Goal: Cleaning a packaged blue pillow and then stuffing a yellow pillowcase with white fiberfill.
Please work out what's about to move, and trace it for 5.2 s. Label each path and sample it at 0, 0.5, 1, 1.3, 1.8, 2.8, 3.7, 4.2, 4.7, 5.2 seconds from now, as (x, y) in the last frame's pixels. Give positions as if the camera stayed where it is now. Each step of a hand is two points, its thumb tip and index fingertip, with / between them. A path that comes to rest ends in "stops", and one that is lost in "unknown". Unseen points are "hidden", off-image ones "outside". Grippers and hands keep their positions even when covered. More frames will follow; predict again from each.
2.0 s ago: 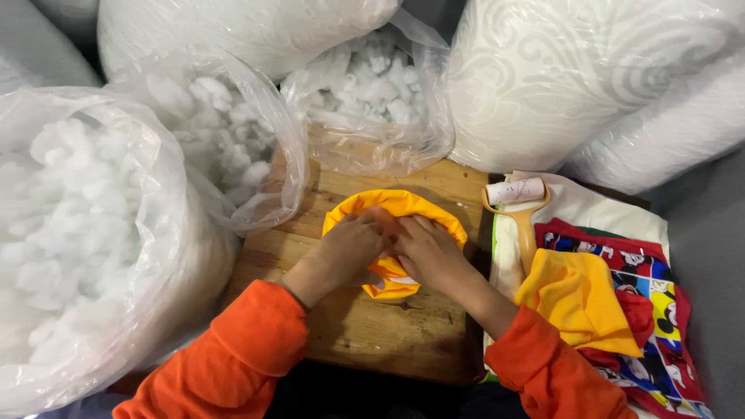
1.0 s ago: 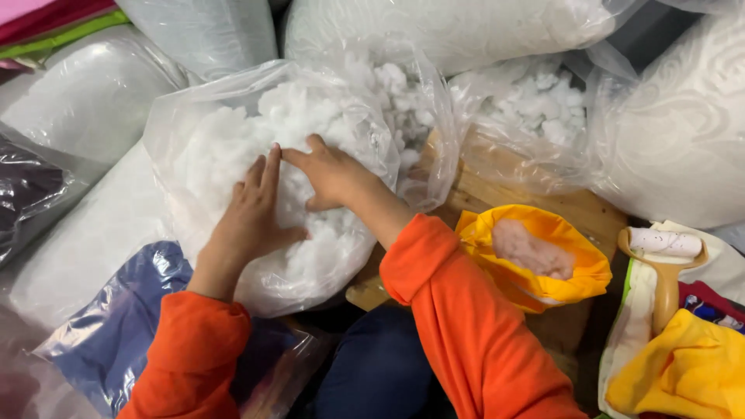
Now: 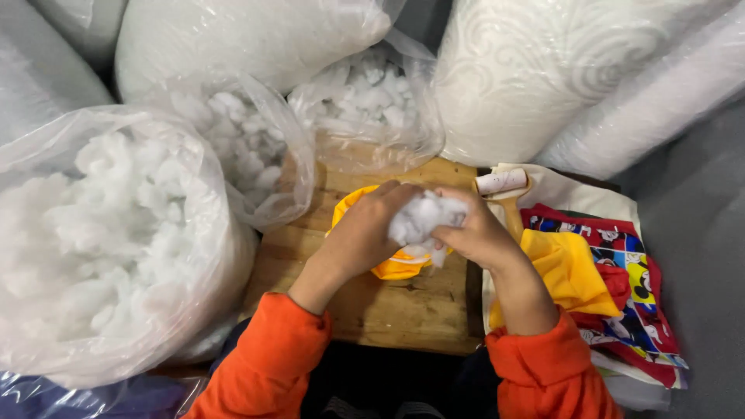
yellow zippered pillowcase: (387, 239) (387, 239) (392, 239) (398, 232) (408, 236) (409, 233) (406, 232) (409, 225) (418, 246) (406, 239)
clump of white fiberfill: (424, 221) (416, 209) (398, 229) (402, 215) (392, 222) (393, 218) (418, 222) (418, 223) (401, 251) (406, 232)
left hand: (398, 233)/(421, 185) (386, 222)/(403, 199) (366, 227)/(380, 211) (381, 231)/(387, 204) (375, 226)/(377, 202) (375, 227)/(358, 203) (411, 270)/(407, 220) (418, 260)/(418, 236) (384, 246)/(382, 196) (367, 220)/(355, 189)
right hand: (432, 226)/(421, 198) (421, 228)/(429, 186) (426, 228)/(408, 221) (409, 225)/(416, 219) (426, 230)/(412, 216) (402, 235)/(402, 221) (451, 252)/(442, 236) (478, 237)/(461, 246) (407, 266)/(397, 253) (435, 242)/(428, 221)

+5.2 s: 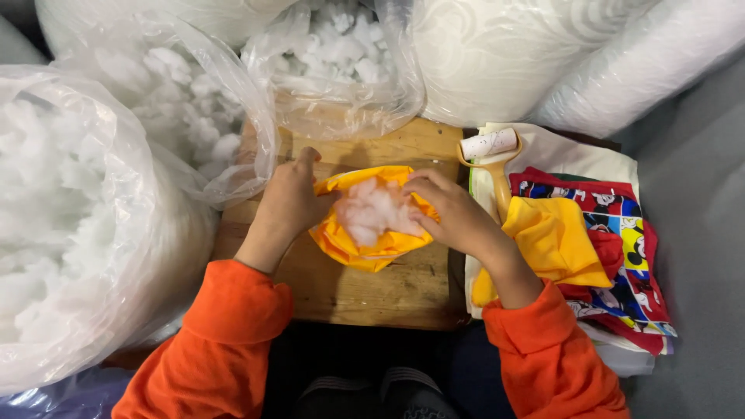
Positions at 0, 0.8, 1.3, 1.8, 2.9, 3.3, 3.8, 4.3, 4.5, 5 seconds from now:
yellow zippered pillowcase: (376, 218) (386, 210) (387, 207) (387, 197) (395, 211) (394, 216) (386, 204) (387, 199) (376, 204) (375, 196)
clump of white fiberfill: (377, 209) (392, 203) (386, 197) (395, 192) (403, 212) (401, 212) (397, 200) (375, 190) (383, 192) (371, 190)
left hand: (334, 196)/(319, 162) (366, 204)/(352, 205) (363, 224)/(372, 201) (379, 216)/(394, 207) (406, 210)/(413, 188) (370, 231)/(362, 216) (377, 221)/(388, 203) (349, 198)/(364, 161) (346, 180)/(358, 165) (331, 194)/(337, 141)
right hand: (409, 219)/(400, 197) (387, 225)/(409, 231) (370, 243)/(375, 225) (405, 212)/(406, 214) (407, 205)/(407, 208) (397, 239)/(419, 228) (390, 228)/(400, 226) (379, 227)/(379, 206) (415, 199)/(408, 181) (415, 205)/(415, 197)

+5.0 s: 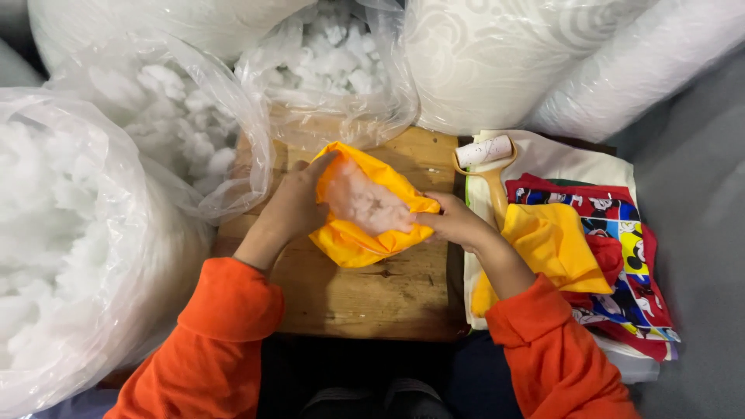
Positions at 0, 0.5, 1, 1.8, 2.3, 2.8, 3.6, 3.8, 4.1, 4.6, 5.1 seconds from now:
yellow zippered pillowcase: (370, 207) (368, 196) (347, 187) (390, 192) (385, 187) (363, 166) (379, 198) (378, 207) (369, 214) stops
left hand: (326, 206)/(332, 153) (327, 171)/(315, 171) (330, 154)/(325, 169) (308, 150)/(326, 152) (309, 153)/(325, 130) (336, 159)/(313, 108) (329, 269)/(325, 253) (376, 269)/(367, 225) (379, 300)/(389, 263) (371, 298)/(391, 264) (363, 297)/(393, 264)
right hand: (411, 215)/(411, 207) (437, 182)/(421, 188) (388, 227)/(393, 205) (501, 183)/(501, 175) (508, 159)/(492, 168) (444, 174)/(430, 159) (446, 243)/(427, 244) (445, 250)/(422, 255) (392, 254)/(384, 226) (318, 209)/(302, 179) (356, 213)/(345, 179)

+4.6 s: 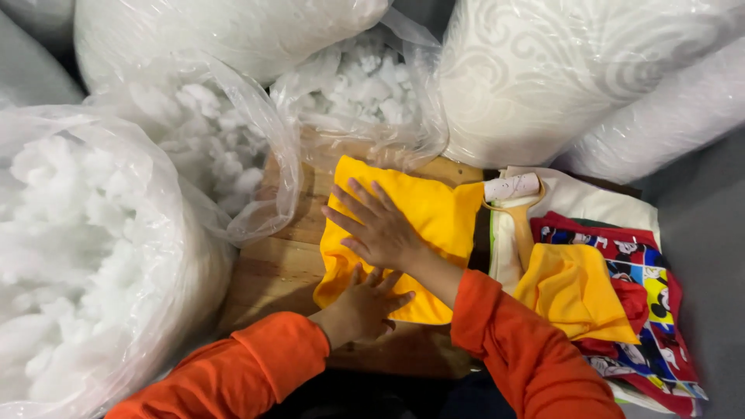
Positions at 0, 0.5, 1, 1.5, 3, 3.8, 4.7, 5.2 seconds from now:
yellow zippered pillowcase: (398, 239) (399, 239) (398, 240) (401, 244) (399, 255) (441, 204) (394, 259) (398, 255)
left hand: (393, 324)/(414, 290) (384, 323)/(416, 290) (377, 331)/(419, 290) (380, 330)/(419, 291) (386, 220)/(369, 181) (358, 191)/(377, 178) (395, 230)/(399, 191) (392, 217)/(384, 182)
right hand: (346, 231)/(332, 201) (385, 238)/(376, 203) (433, 221)/(437, 185) (375, 220)/(370, 187) (425, 217)/(430, 186) (537, 166)/(544, 146) (396, 237)/(392, 211) (406, 206)/(406, 172)

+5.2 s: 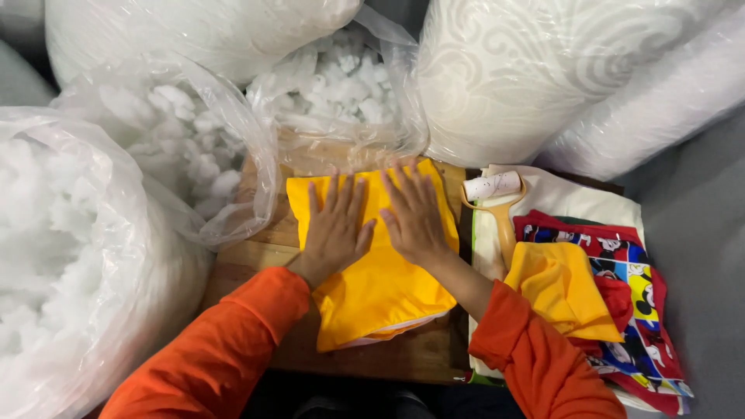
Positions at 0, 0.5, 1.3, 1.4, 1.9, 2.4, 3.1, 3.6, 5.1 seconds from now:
yellow zippered pillowcase: (375, 258) (373, 245) (377, 247) (378, 245) (376, 248) (376, 238) (387, 243) (396, 250) (387, 229)
left hand: (369, 220)/(361, 185) (374, 231)/(367, 196) (360, 215)/(337, 176) (366, 219)/(347, 174) (377, 305)/(386, 252) (350, 319)/(348, 317) (335, 221)/(339, 225) (357, 217)/(384, 233) (316, 194)/(303, 162)
right hand: (382, 209)/(382, 175) (375, 215)/(374, 186) (400, 187)/(407, 165) (408, 185)/(416, 158) (396, 250)/(388, 218) (408, 328)/(406, 312) (436, 270)/(439, 243) (465, 228)/(454, 219) (456, 229)/(462, 200)

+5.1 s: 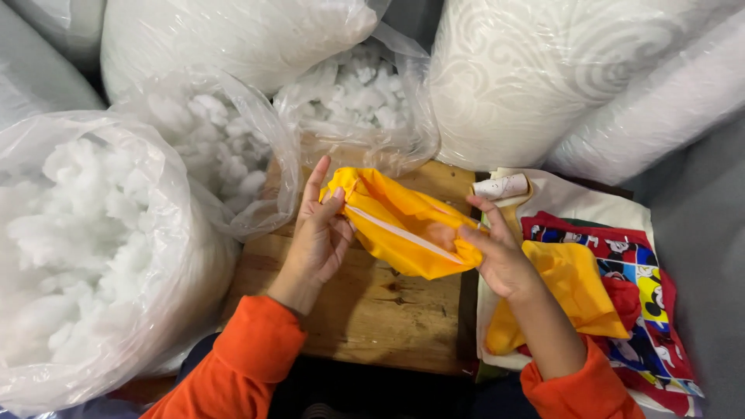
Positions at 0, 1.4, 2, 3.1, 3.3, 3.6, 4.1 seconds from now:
yellow zippered pillowcase: (402, 227) (382, 230) (392, 238) (416, 261) (404, 262) (408, 244) (420, 243)
left hand: (337, 193)/(325, 165) (348, 215)/(352, 202) (324, 212)/(318, 196) (397, 228)/(401, 213) (392, 251)/(381, 201) (383, 234)/(387, 174) (376, 221)/(372, 221)
right hand: (467, 228)/(473, 202) (397, 303)/(396, 259) (438, 236)/(434, 247) (470, 236)/(490, 262) (442, 278)/(441, 268) (466, 250)/(448, 252) (466, 252)/(478, 228)

